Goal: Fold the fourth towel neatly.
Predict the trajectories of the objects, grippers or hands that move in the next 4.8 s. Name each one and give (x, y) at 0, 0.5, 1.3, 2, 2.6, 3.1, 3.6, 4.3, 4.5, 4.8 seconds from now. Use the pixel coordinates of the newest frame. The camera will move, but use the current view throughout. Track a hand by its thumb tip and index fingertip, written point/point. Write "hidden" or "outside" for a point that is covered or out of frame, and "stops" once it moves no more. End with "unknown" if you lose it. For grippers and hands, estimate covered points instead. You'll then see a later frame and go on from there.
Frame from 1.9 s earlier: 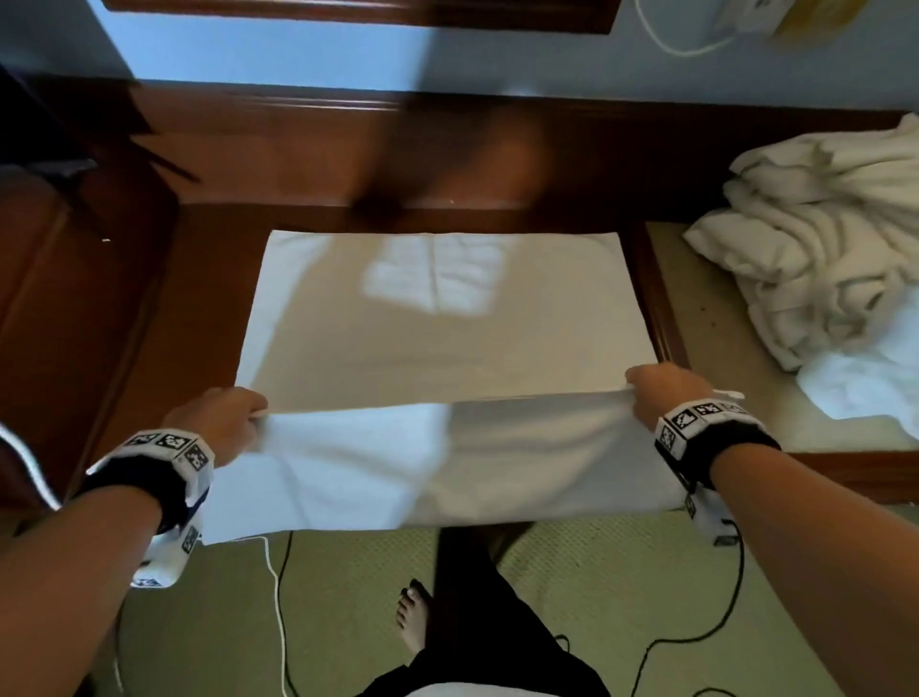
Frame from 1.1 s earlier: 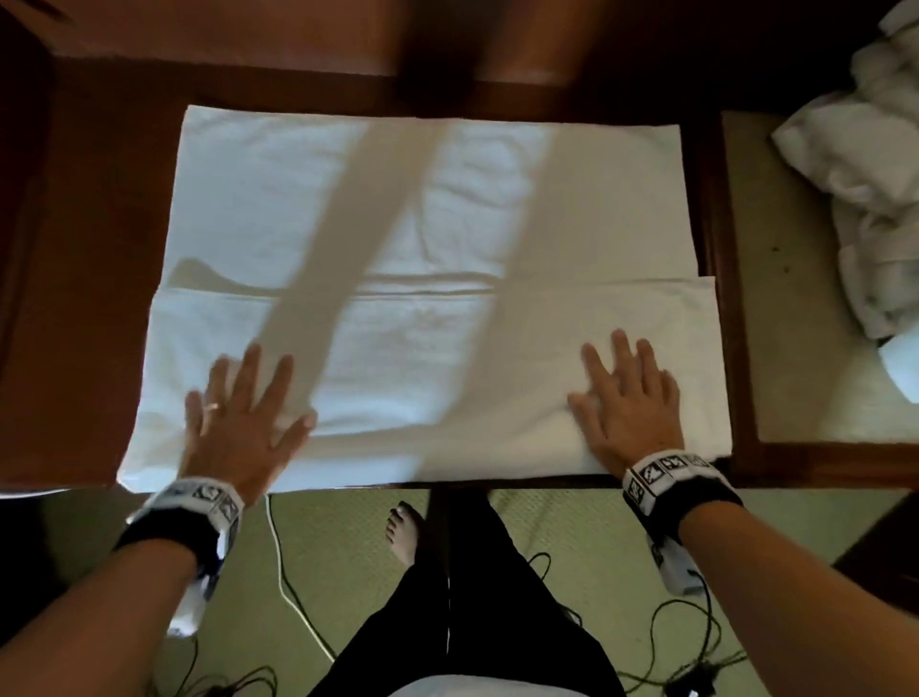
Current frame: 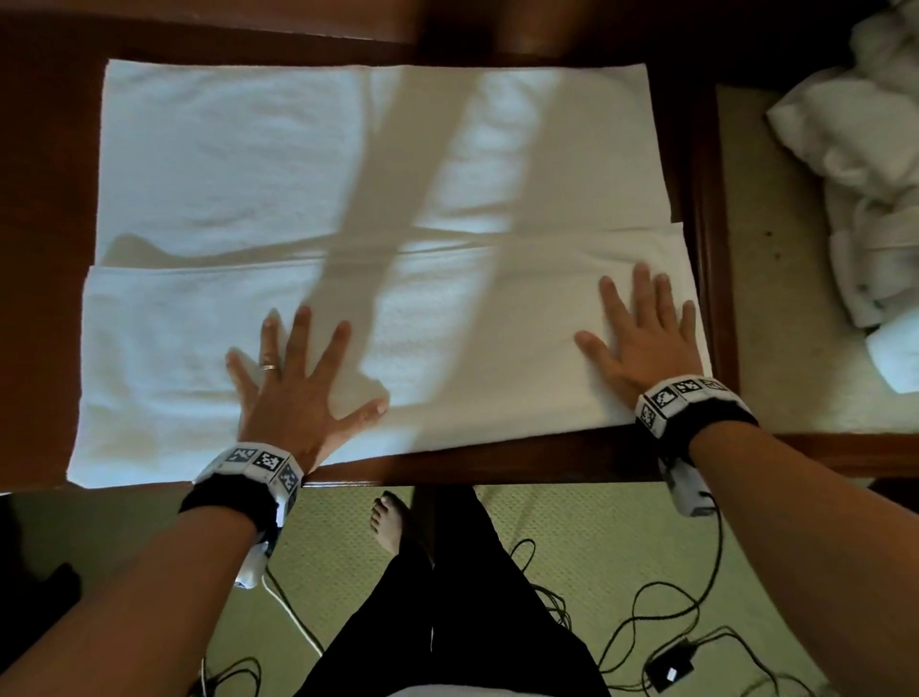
white hotel towel with gold lettering: (388, 266) (396, 279) (417, 306) (421, 271) (395, 346) (406, 355) (404, 333) (397, 344) (393, 346) (376, 347)
left hand: (381, 402)/(341, 322) (278, 420)/(250, 345) (296, 232)/(284, 209) (284, 110)/(279, 87) (181, 253)/(150, 237) (238, 454)/(259, 395) (235, 432)/(252, 376) (306, 396)/(302, 346) (267, 413)/(240, 347) (304, 391)/(270, 328)
right hand: (586, 331)/(612, 279) (491, 403)/(508, 330) (558, 242)/(561, 211) (593, 124)/(601, 106) (666, 232)/(675, 225) (629, 454)/(610, 399) (637, 439)/(613, 379) (428, 401)/(436, 348) (404, 458)/(425, 367) (386, 395)/(406, 331)

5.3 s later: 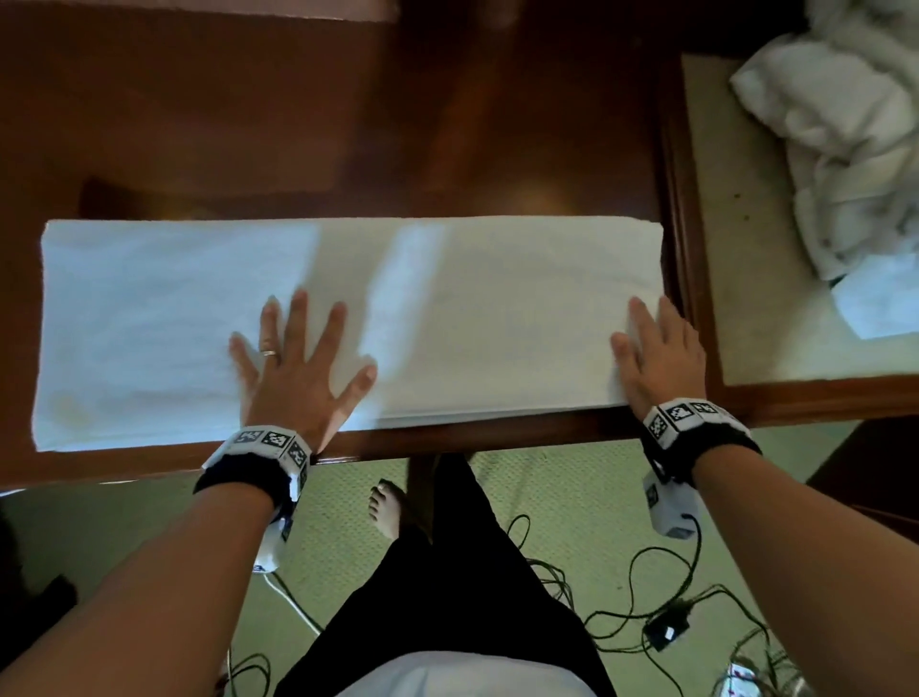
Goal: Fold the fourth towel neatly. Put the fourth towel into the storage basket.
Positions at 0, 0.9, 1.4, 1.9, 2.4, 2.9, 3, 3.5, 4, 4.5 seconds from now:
white hotel towel with gold lettering: (356, 326) (478, 258) (569, 213) (553, 259) (546, 270) (545, 272) (545, 274) (549, 276) (546, 285) (638, 322)
left hand: (367, 368)/(336, 305) (331, 360)/(317, 337) (414, 281)/(407, 261) (433, 349)/(462, 306) (411, 349)/(436, 334) (496, 330)/(506, 270) (486, 329)/(499, 262) (549, 226)/(551, 166) (509, 304)/(448, 283) (625, 293)/(594, 263)
right hand: (623, 337)/(637, 303) (745, 77)/(763, 63) (609, 219)/(625, 169) (583, 393)/(581, 354) (580, 421)/(575, 396) (532, 332)/(563, 291) (550, 341)/(583, 297) (606, 257)/(633, 214) (568, 346)/(614, 357) (711, 351)/(743, 358)

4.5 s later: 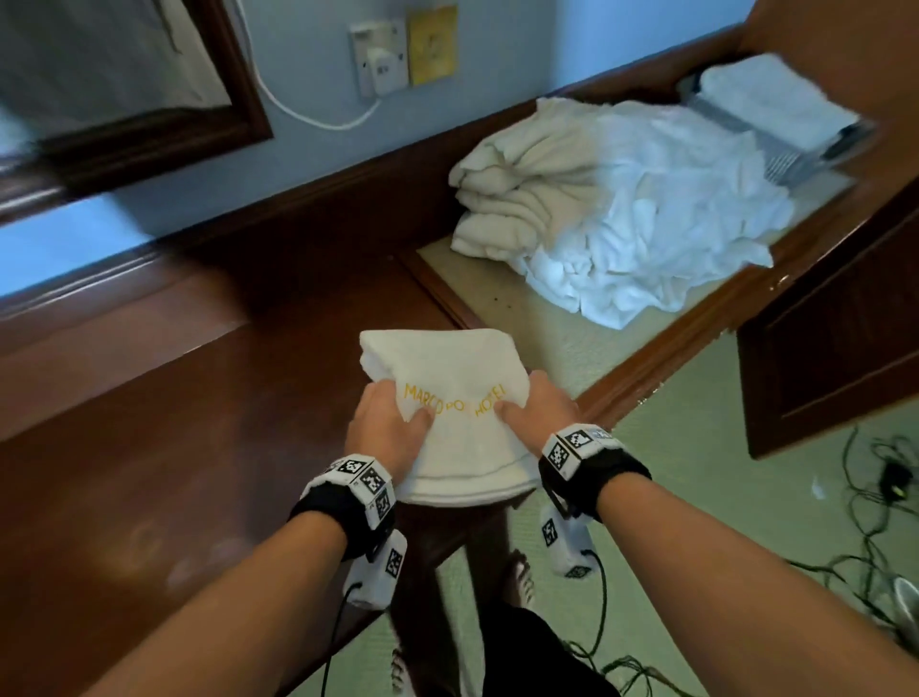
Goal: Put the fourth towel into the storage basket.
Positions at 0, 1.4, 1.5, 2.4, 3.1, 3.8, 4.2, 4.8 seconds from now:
white hotel towel with gold lettering: (451, 412) outside outside outside (863, 19) (829, 50) outside outside
left hand: (427, 404)/(403, 398) outside outside (865, 42)/(848, 39) (810, 67)/(775, 68) (786, 86)/(751, 70) (792, 72)/(767, 73) (685, 96)/(665, 101)
right hand: (500, 402)/(525, 393) outside outside (885, 30)/(900, 25) (837, 84)/(837, 63) (806, 103)/(804, 86) (837, 109)/(836, 101) (739, 115)/(731, 121)

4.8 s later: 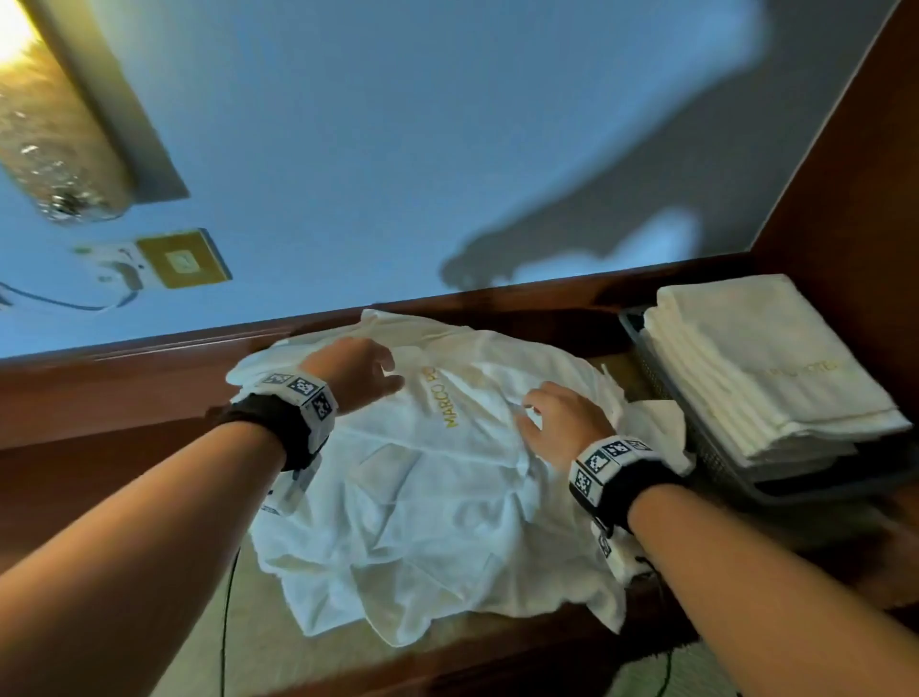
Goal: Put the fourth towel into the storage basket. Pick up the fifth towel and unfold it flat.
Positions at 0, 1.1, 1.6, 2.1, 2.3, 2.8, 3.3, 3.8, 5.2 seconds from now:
white hotel towel with gold lettering: (438, 467) (373, 415) (187, 384) (138, 475) (107, 487) (131, 443) (136, 409) (158, 390) outside
left hand: (401, 379)/(391, 374) (294, 231)/(266, 250) outside outside outside outside outside outside unknown
right hand: (518, 414)/(527, 413) (429, 266)/(419, 272) outside outside outside (79, 351)/(80, 365) outside (177, 361)/(171, 344) outside

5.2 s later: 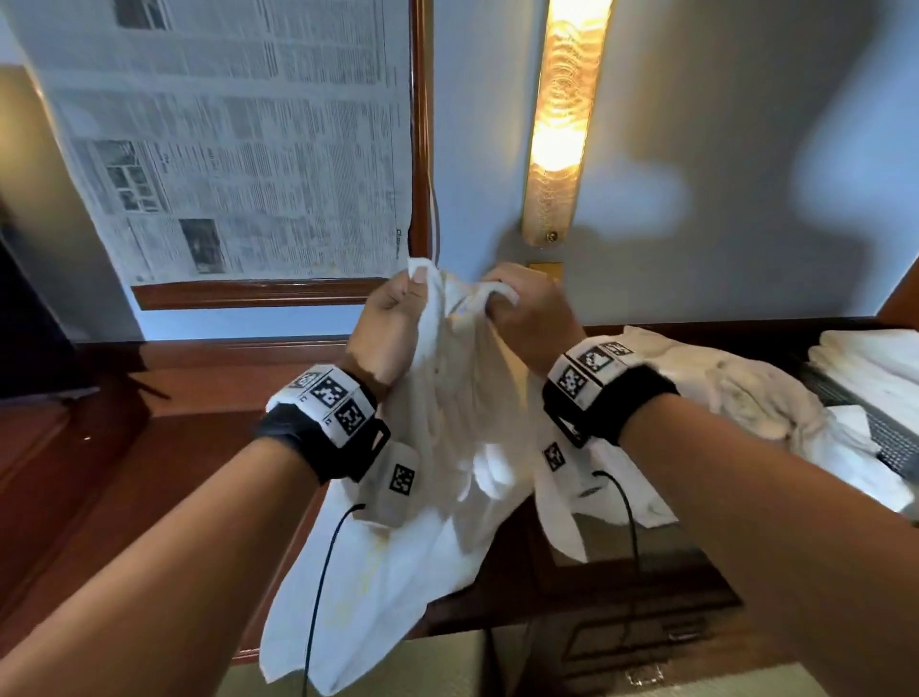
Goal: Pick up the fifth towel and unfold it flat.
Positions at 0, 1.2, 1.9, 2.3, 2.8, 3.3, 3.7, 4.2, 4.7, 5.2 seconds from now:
white hotel towel with gold lettering: (452, 467) (297, 595) (235, 644) outside outside outside outside (176, 656) (329, 557) (342, 510)
left hand: (430, 264)/(425, 318) (234, 339)/(247, 386) (70, 349)/(99, 385) (2, 458)/(63, 470) outside unknown
right hand: (488, 299)/(479, 313) (334, 361)/(338, 367) (496, 540)/(500, 547) (491, 381)/(478, 381) outside unknown

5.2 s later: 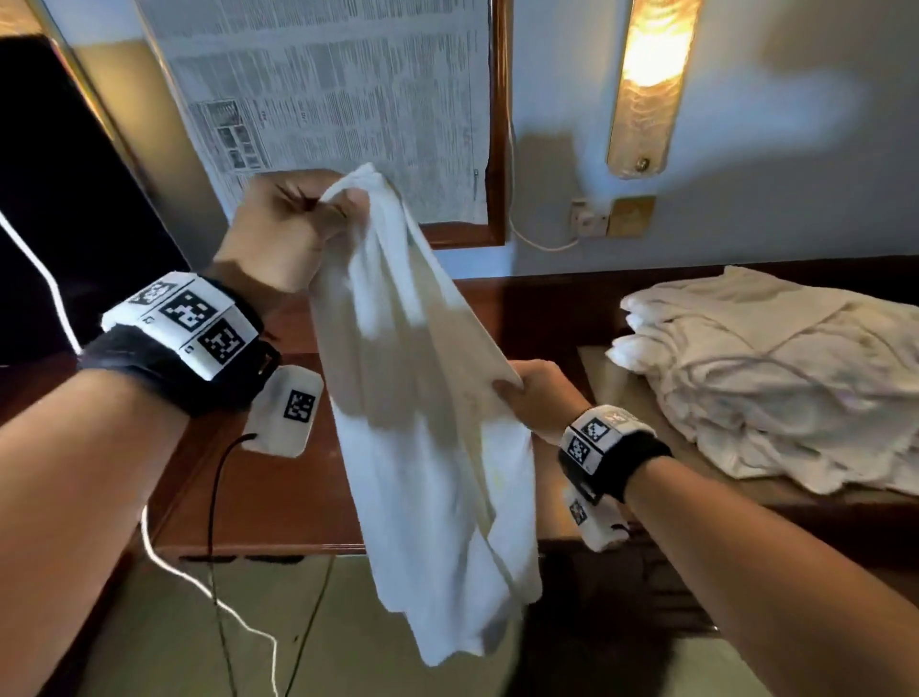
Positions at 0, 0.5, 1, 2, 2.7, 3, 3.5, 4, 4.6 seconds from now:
white hotel towel with gold lettering: (431, 424) (419, 431) (426, 483) (378, 482) (433, 481) (511, 450) (558, 460) (451, 503) (416, 434)
left hand: (359, 194)/(373, 214) (323, 201)/(324, 227) (415, 283)/(421, 315) (277, 246)/(287, 276) (433, 297)/(405, 332) (458, 339)/(445, 372) (493, 364)/(479, 390) (448, 348)/(431, 372) (317, 477)/(312, 481)
right hand: (498, 384)/(511, 404) (622, 462)/(617, 466) (435, 299)/(462, 328) (631, 591)/(628, 589) (434, 272)/(444, 282) (463, 197)/(488, 217) (577, 219)/(589, 224) (475, 328)/(497, 334) (444, 196)/(467, 205)

